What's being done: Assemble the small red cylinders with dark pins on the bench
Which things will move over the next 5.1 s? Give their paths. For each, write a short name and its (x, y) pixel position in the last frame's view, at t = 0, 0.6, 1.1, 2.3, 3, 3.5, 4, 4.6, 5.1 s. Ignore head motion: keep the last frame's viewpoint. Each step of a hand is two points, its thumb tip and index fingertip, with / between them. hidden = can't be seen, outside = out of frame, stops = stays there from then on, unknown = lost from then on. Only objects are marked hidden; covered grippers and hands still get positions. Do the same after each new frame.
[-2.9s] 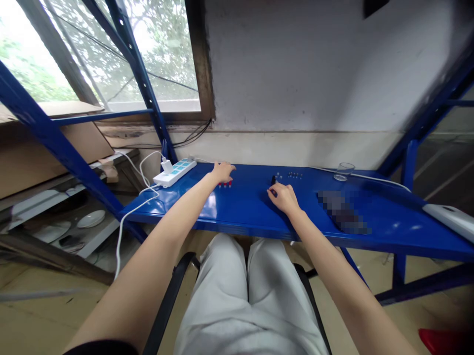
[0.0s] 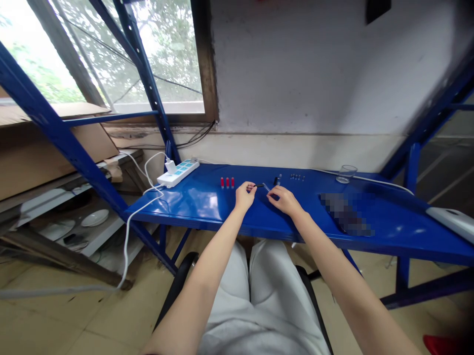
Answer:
small dark cylinder with translucent end: (266, 187) (264, 189) (263, 189) (264, 185) (264, 187) (265, 189) (267, 186) (239, 182) (239, 183)
left hand: (255, 188)/(256, 186) (251, 186)/(252, 184) (251, 185)/(252, 181) (260, 189)/(261, 178) (259, 187)/(261, 184) (262, 190)/(262, 187) (264, 185)/(265, 184) (235, 180)/(239, 182) (235, 178)/(240, 180)

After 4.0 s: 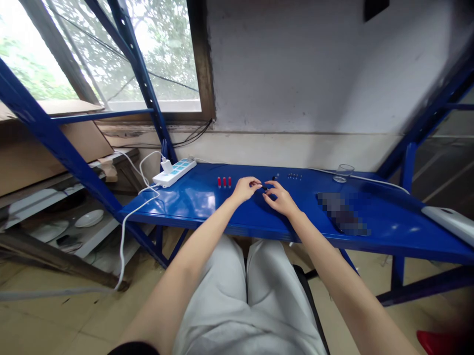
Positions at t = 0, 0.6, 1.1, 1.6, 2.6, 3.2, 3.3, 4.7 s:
small dark cylinder with translucent end: (264, 185) (236, 182) (237, 182) (236, 181) hidden (235, 181) stops
left hand: (261, 185)/(262, 184) (232, 180)/(236, 181) (232, 177)/(236, 179) (233, 177)/(237, 179) (255, 177)/(258, 174) (275, 183)/(277, 173) (275, 183)/(277, 175) (257, 187)/(257, 185)

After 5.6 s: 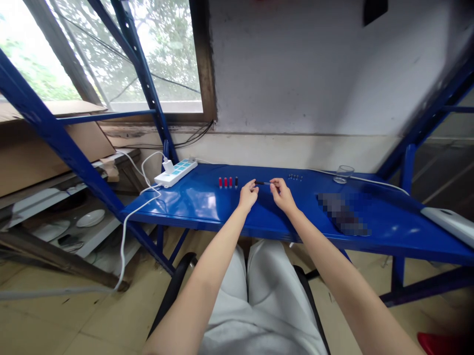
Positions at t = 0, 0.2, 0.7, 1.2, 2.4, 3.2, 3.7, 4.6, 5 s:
small dark cylinder with translucent end: (265, 183) (265, 185) (266, 187) (268, 182) (243, 182) stops
left hand: (257, 188)/(256, 180) (260, 189)/(260, 179) (263, 185)/(265, 183) (266, 180)/(267, 179) (241, 179)/(245, 180) (245, 182)/(248, 189) (243, 183)/(246, 191) (234, 180)/(239, 188) (230, 180)/(235, 187)
right hand: (272, 185)/(271, 183) (271, 187)/(268, 181) (268, 193)/(264, 181) (268, 191)/(268, 176) (268, 191)/(267, 180) (269, 191)/(267, 183) (269, 191)/(266, 188) (266, 192)/(263, 188) (248, 190)/(249, 188)

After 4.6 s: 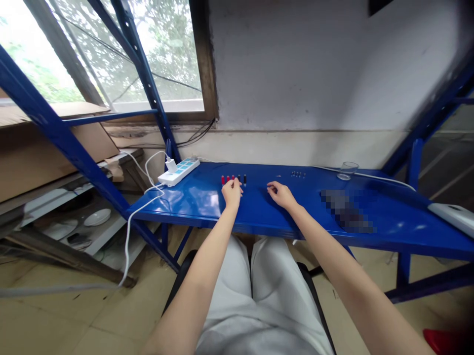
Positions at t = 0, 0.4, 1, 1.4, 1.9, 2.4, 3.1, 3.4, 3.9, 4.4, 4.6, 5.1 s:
small dark cylinder with translucent end: (245, 179) (245, 179) (243, 180) (252, 185) (260, 186) (261, 186) (257, 186) (257, 186) (260, 184) stops
left hand: (237, 178)/(241, 185) (232, 178)/(238, 185) (236, 178)/(240, 184) (252, 185)/(251, 181) (255, 186)/(254, 185) (257, 187)/(256, 185) (252, 185)/(252, 189) (250, 184)/(251, 190) (254, 182)/(255, 185) (247, 179)/(248, 185) (246, 178)/(247, 182) (250, 180)/(250, 181)
right hand: (269, 189)/(266, 186) (250, 188)/(251, 185) (244, 185)/(245, 185) (255, 188)/(254, 186) (268, 179)/(264, 185) (266, 179)/(264, 190) (261, 182)/(261, 191) (261, 181)/(261, 191) (265, 180)/(265, 191) stops

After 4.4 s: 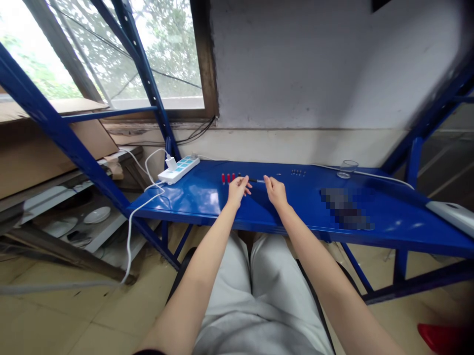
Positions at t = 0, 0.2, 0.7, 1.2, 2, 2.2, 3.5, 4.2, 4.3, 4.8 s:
small dark cylinder with translucent end: (261, 181) (263, 180) (262, 180) (262, 177) (256, 180) (257, 179) (278, 174) stops
left hand: (248, 176)/(249, 183) (247, 176)/(248, 179) (251, 178)/(251, 179) (251, 179)/(250, 183) (254, 182)/(254, 183) (255, 182)/(255, 183) (254, 185)/(257, 188) stops
right hand: (266, 177)/(268, 189) (268, 176)/(268, 188) (267, 177)/(268, 189) (270, 175)/(268, 186) (256, 184)/(258, 188) (256, 184)/(257, 187) (276, 177)/(277, 177) (277, 177)/(278, 177) (278, 178)/(279, 178) (282, 179)/(280, 180)

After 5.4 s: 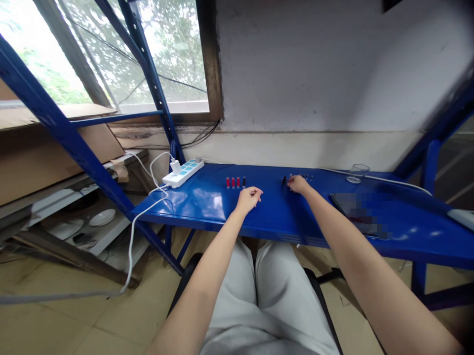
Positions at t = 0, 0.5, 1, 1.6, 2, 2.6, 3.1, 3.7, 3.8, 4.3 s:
small dark cylinder with translucent end: (244, 181) (244, 181) (244, 181) (247, 180) (249, 179) (270, 185) stops
left hand: (260, 191)/(263, 194) (261, 191)/(264, 194) (248, 194)/(241, 176) (250, 184)/(244, 173) (247, 182)/(247, 179) (259, 182)/(263, 182) (264, 186)/(267, 185) stops
right hand: (288, 185)/(286, 184) (286, 180)/(284, 181) (276, 188)/(272, 186) (275, 190)/(271, 188) (275, 190)/(271, 188) (275, 186)/(272, 187) (274, 186)/(274, 193) stops

